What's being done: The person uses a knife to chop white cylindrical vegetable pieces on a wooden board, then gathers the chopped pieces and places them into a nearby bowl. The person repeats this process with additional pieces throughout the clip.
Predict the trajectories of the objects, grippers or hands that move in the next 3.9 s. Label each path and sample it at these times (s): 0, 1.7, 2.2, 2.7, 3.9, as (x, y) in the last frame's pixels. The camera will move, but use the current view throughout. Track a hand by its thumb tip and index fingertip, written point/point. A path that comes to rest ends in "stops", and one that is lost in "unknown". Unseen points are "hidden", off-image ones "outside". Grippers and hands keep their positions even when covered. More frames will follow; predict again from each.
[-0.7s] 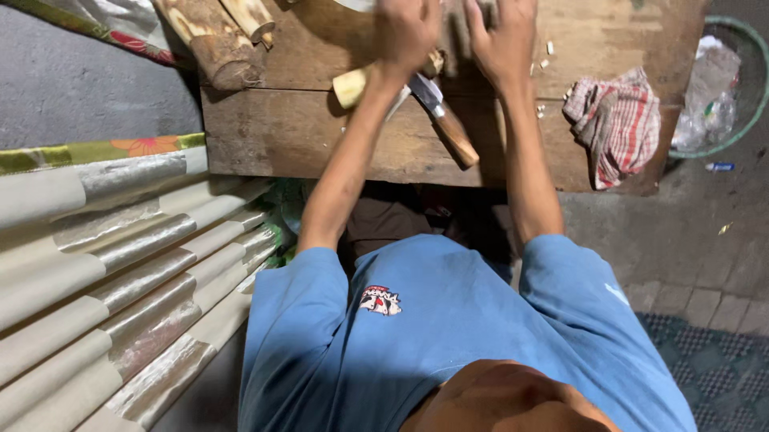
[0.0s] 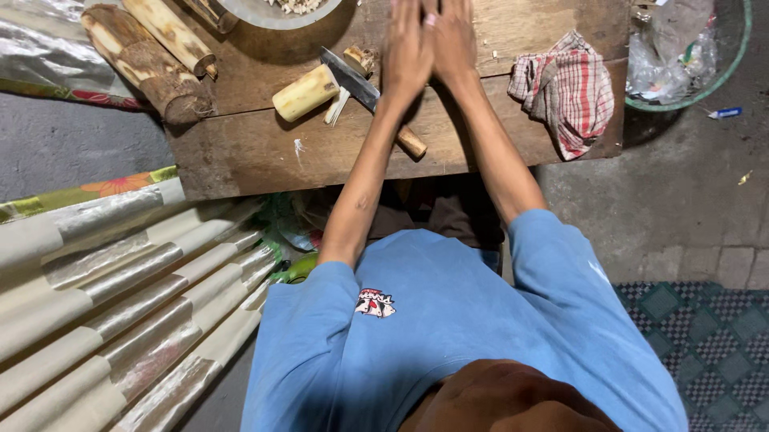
left hand: (431, 22)/outside (388, 3)/(406, 12) unknown

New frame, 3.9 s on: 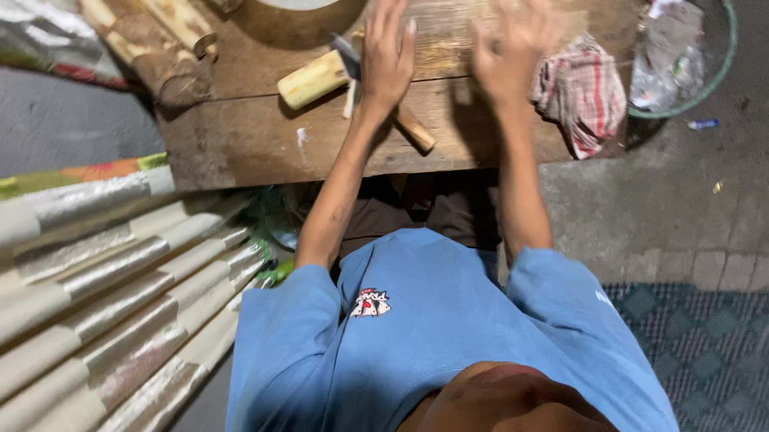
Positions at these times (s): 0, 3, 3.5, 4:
red and white striped cloth: (584, 94) (463, 28) (487, 31) (515, 35)
left hand: (406, 23)/outside outside/(425, 10) unknown
right hand: (498, 37)/(519, 7) (461, 48)/(465, 10) unknown

